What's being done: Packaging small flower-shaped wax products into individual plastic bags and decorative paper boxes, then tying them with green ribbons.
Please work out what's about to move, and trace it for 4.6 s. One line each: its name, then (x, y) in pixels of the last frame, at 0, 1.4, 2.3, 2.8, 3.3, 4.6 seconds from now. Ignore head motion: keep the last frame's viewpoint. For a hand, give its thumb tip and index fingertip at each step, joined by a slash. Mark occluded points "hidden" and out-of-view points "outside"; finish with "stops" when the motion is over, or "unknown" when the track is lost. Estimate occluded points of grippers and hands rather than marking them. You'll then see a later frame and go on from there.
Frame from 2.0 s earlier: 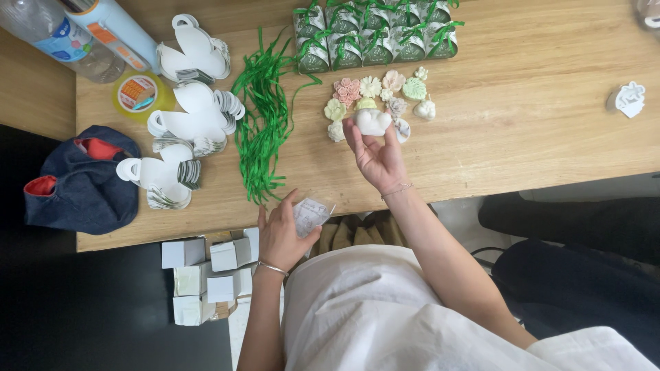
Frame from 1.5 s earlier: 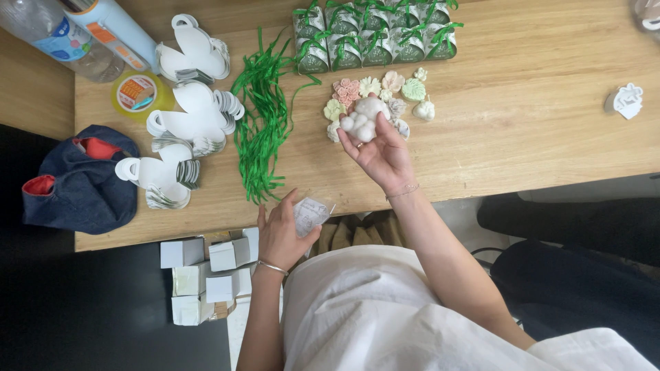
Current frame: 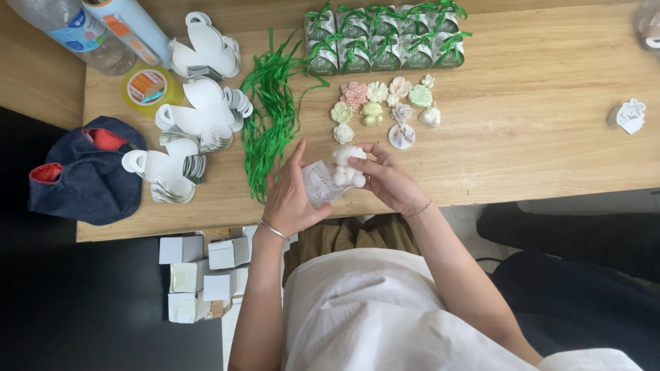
white bear-shaped wax figure: (349, 166) (339, 182) (337, 165) (337, 160) (340, 160) (329, 169)
small clear plastic bag: (321, 182) (325, 186) (311, 172) (314, 169) (332, 165) (330, 159)
left hand: (330, 207)/(300, 140) (333, 208)/(306, 142) (316, 181)/(312, 161) (325, 181)/(320, 160) (337, 179)/(338, 158) (320, 162)/(318, 152)
right hand: (356, 159)/(355, 148) (347, 176)/(343, 161) (355, 170)/(346, 147) (353, 164)/(350, 152) (355, 166)/(344, 144) (368, 147)/(361, 140)

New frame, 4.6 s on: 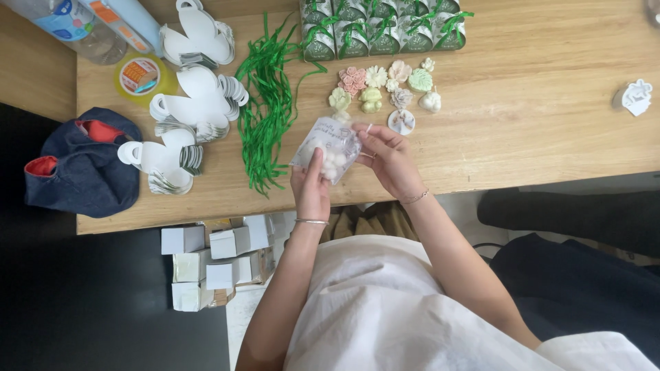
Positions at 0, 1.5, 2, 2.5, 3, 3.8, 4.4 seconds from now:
white bear-shaped wax figure: (327, 160) (349, 150) (346, 156) (349, 168) (354, 172) (361, 175) (333, 172)
small clear plastic bag: (328, 149) (349, 146) (347, 154) (351, 161) (357, 166) (362, 174) (335, 170)
left hand: (317, 152)/(315, 143) (319, 142)/(317, 142) (331, 148)/(327, 147) (368, 193)/(332, 116) (366, 195)/(351, 135) (355, 181)/(350, 162) (341, 182)/(321, 158)
right hand: (367, 136)/(359, 129) (381, 134)/(381, 128) (354, 160)/(355, 141) (368, 144)/(364, 140) (371, 146)/(367, 141) (374, 154)/(358, 151) (358, 162)/(359, 130)

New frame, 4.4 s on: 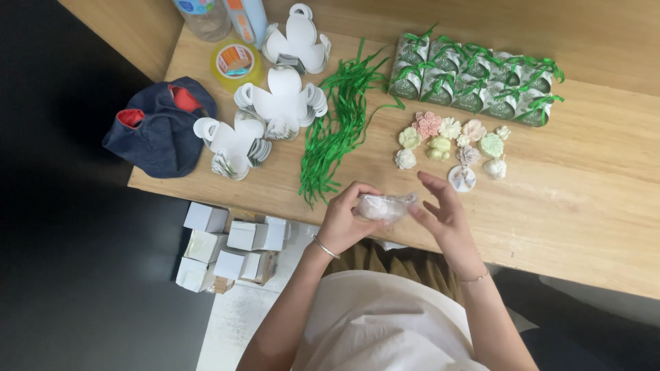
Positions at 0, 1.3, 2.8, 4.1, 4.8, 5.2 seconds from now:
white bear-shaped wax figure: (382, 209) (395, 191) (483, 179) (389, 207) (395, 209) hidden
small clear plastic bag: (385, 208) (396, 193) (480, 184) (388, 207) (395, 209) hidden
green and white folding paper box: (280, 101) (284, 90) (392, 201) (390, 209) (395, 209) (397, 204)
left hand: (386, 221)/(376, 193) (288, 112)/(290, 115) (391, 237)/(396, 231) (386, 221)/(369, 192) (384, 222)/(381, 189) (380, 218)/(389, 199)
right hand: (412, 208)/(419, 179) (408, 202)/(407, 191) (494, 192)/(464, 179) (395, 219)/(397, 197) (409, 214)/(412, 215) (402, 212)/(406, 208)

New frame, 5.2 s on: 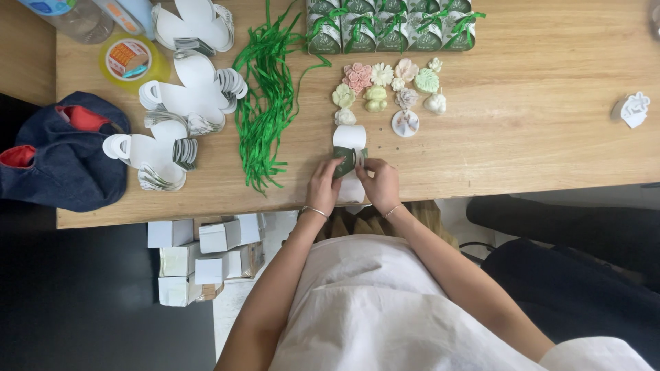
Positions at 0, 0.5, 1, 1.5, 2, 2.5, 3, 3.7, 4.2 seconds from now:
left hand: (338, 180)/(341, 157) (347, 183)/(341, 164) (331, 168)/(324, 151) (349, 171)/(342, 154) (352, 167)/(353, 156) (353, 168)/(348, 166) (351, 165)/(348, 161) (357, 176)/(347, 149) (354, 179)/(348, 150)
right hand: (357, 168)/(361, 163) (359, 164)/(361, 159) (355, 169)/(350, 162) (358, 170)/(354, 164) (364, 165)/(360, 151) (365, 173)/(361, 161) (353, 173)/(356, 159) (378, 170)/(391, 144) (366, 171)/(364, 147)

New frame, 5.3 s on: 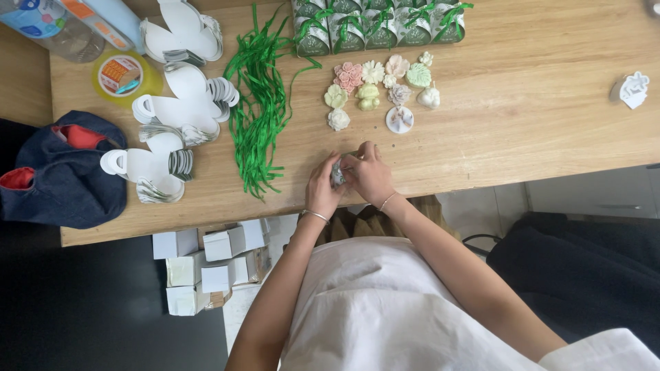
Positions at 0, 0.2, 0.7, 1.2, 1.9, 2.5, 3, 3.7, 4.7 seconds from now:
green and white folding paper box: (342, 172) (342, 171) (343, 176) (348, 178) (346, 172) (348, 170) (346, 167) (348, 177) (353, 180)
green ribbon: (294, 77) (294, 77) (294, 77) (294, 77) (296, 89) (328, 147) (383, 179) (366, 188) (347, 173)
left hand: (349, 185)/(338, 154) (340, 183)/(331, 164) (342, 176)/(339, 175) (301, 140)/(292, 135) (293, 133)/(286, 132) (334, 172)/(331, 173) (365, 215)/(359, 212) (346, 177)/(343, 168) (306, 158)/(307, 160)
right hand: (347, 176)/(343, 165) (347, 173)/(346, 167) (348, 178)/(347, 173) (350, 181)/(350, 175) (348, 176)/(348, 170) (346, 165)/(352, 147) (391, 139)/(386, 128) (359, 176)/(357, 174) (372, 181)/(373, 173)

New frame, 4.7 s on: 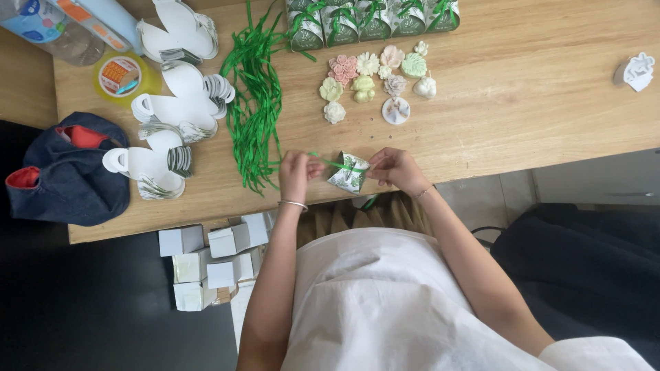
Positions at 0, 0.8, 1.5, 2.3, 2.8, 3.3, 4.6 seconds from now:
green ribbon: (341, 166) (345, 164) (355, 143) (352, 161) (352, 164) (352, 160) (361, 166)
left hand: (304, 154)/(306, 156) (316, 141)/(320, 134) (355, 147)/(349, 135) (353, 161)/(351, 162) (354, 155)/(349, 150) (346, 147)/(348, 152) (288, 157)/(289, 161)
right hand: (371, 174)/(372, 166) (385, 162)/(375, 156) (366, 146)/(364, 141) (358, 172)/(366, 155) (355, 157)/(357, 155) (366, 157)/(366, 155) (426, 156)/(424, 168)

